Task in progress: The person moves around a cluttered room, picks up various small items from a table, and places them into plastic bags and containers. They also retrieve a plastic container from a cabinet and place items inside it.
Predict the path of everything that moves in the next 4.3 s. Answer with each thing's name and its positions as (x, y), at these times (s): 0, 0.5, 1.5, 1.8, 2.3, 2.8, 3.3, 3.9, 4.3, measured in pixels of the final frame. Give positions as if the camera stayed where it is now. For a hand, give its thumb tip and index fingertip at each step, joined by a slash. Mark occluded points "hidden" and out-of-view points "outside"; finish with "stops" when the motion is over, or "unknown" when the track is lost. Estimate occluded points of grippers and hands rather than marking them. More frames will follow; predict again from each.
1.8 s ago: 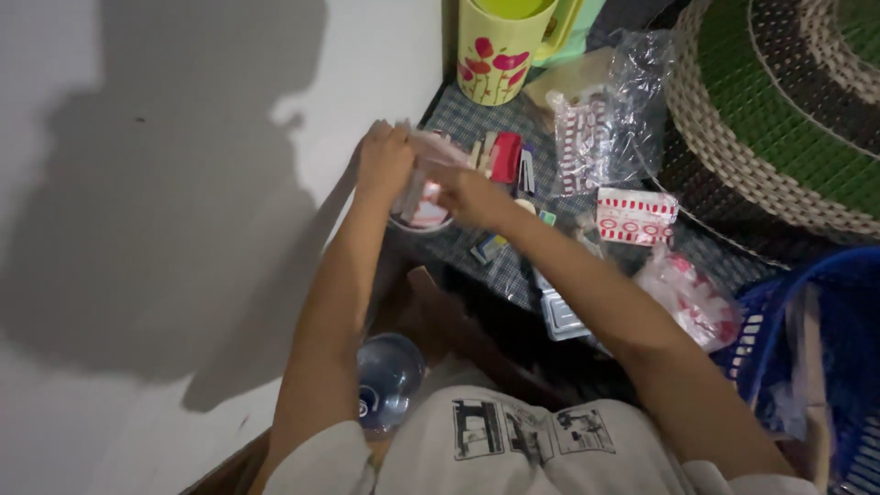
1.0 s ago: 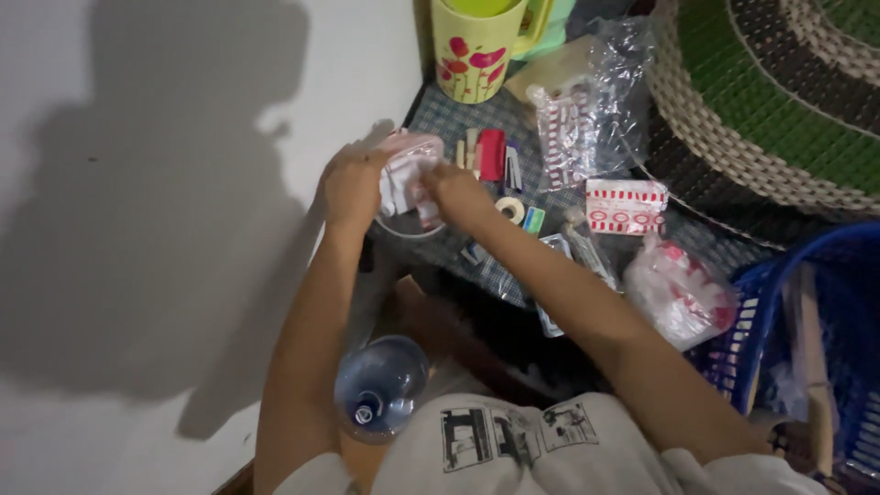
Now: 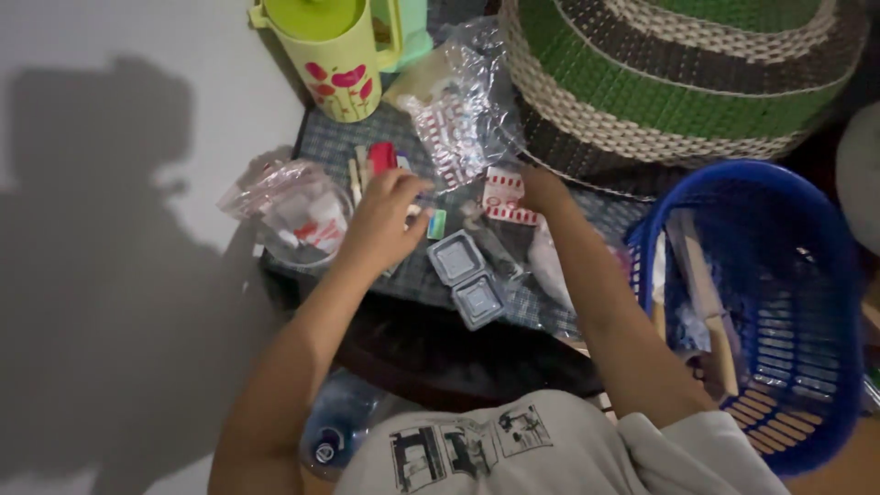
stack of clear zip bags: (509, 197) (505, 199) (479, 190) (472, 202) (483, 187) (479, 187) (478, 191) (474, 194) (481, 205)
red-and-white striped wrapper: (509, 197) (505, 199) (479, 191) (472, 203) (483, 188) (478, 187) (477, 191) (473, 195) (480, 206)
left hand: (427, 212)/(429, 186) (464, 250)/(469, 226) (458, 197)/(462, 184) (449, 203)/(466, 192) (462, 216)/(457, 175) (416, 174)/(445, 149) (412, 174)/(440, 158) (415, 167)/(438, 152) (434, 176)/(452, 168)
right hand: (519, 199)/(523, 173) (530, 193)/(537, 179) (508, 180)/(499, 170) (488, 202)/(476, 198) (514, 186)/(509, 189) (534, 184)/(518, 176) (530, 188)/(516, 186) (508, 218)/(502, 185) (502, 216)/(509, 221)

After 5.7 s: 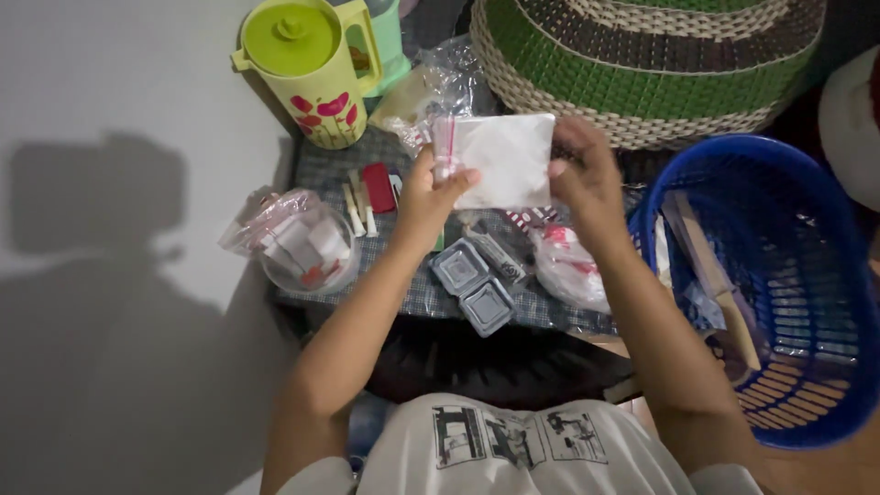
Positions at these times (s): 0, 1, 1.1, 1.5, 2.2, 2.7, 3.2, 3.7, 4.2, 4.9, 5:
stack of clear zip bags: (495, 161) (472, 150) (475, 152) (477, 155) (495, 169) (501, 173) (500, 178) (495, 233) (498, 174) (504, 197) (491, 197)
small white plastic piece: hidden (561, 144) (544, 166) (496, 219) stops
left hand: (483, 177)/(463, 157) (453, 161)/(442, 143) (454, 161)/(443, 143) (467, 167)/(447, 147) (471, 174)/(466, 170) (466, 175)/(470, 170) (459, 167)/(460, 154) (480, 202)/(476, 186) (486, 175)/(479, 175) (480, 194)/(468, 180) (441, 202)/(430, 195)
right hand: (546, 167)/(571, 117) (569, 159)/(570, 151) (547, 182)/(547, 174) (564, 147)/(561, 140) (538, 160)/(541, 161) (525, 168)/(536, 145) (521, 182)/(528, 161) (506, 230)/(514, 228) (506, 175)/(501, 175) (495, 215)/(494, 198) (492, 220)/(496, 206)

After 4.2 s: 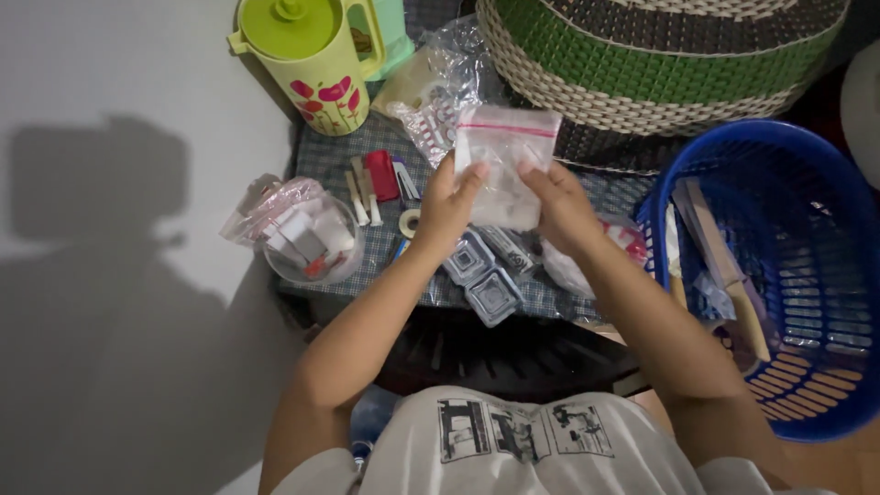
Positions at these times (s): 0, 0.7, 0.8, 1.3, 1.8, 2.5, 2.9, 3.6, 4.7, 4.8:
stack of clear zip bags: (505, 165) (511, 188) (497, 189) (511, 167) (521, 154) (526, 181) (565, 184) (484, 228) (482, 238) (477, 237)
pink plastic pouch with red print: (287, 197) (287, 197) (287, 197) (292, 199) (302, 146) (463, 162) (468, 142) (462, 145) (473, 163) (466, 167)
left hand: (493, 166)/(485, 165) (486, 185)/(473, 170) (445, 194)/(434, 186) (266, 193)/(274, 192) (279, 156)/(282, 155) (394, 187)/(450, 166) (431, 172)/(424, 156) (429, 162)/(436, 156) (445, 180)/(454, 182) (448, 187)/(454, 184)
right hand: (513, 166)/(507, 166) (501, 207)/(500, 189) (497, 212)/(501, 197) (494, 191)/(498, 173) (508, 177)/(515, 159) (524, 192)/(520, 188) (556, 194)/(542, 163) (501, 229)/(482, 209) (497, 212)/(487, 192) (496, 214)/(477, 175)

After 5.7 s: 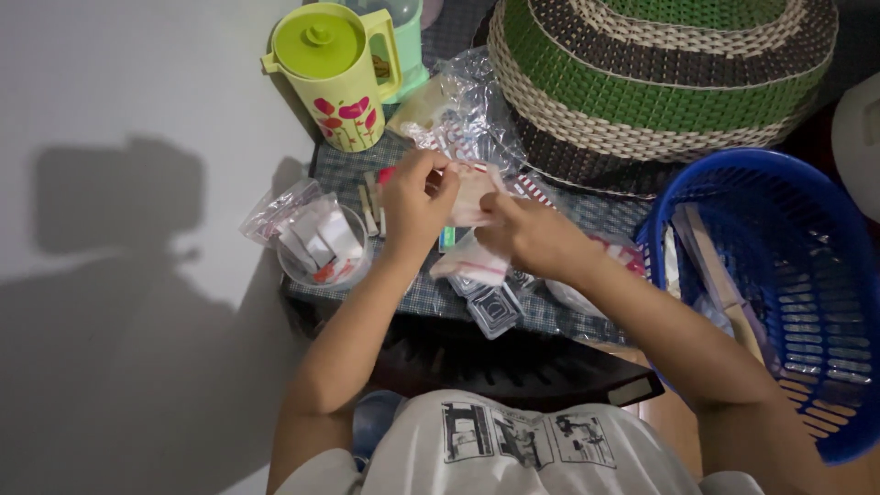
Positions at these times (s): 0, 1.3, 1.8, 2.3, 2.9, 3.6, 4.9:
stack of clear zip bags: (474, 258) (522, 157) (479, 166) (493, 152) (521, 148) (499, 162) (489, 192)
pink plastic pouch with red print: (472, 194) (482, 211) (487, 212) (475, 222) (465, 225) (454, 232) (430, 244)
left hand: (452, 168)/(450, 166) (485, 204)/(472, 153) (472, 206)/(473, 164) (468, 202)/(472, 178) (460, 192)/(473, 193) (474, 192)/(465, 199) (463, 200)/(460, 194)
right hand: (494, 239)/(490, 236) (528, 180)/(534, 176) (496, 181)/(502, 175) (507, 172)/(512, 166) (513, 164)/(517, 161) (497, 165)/(501, 153) (509, 187)/(506, 183)

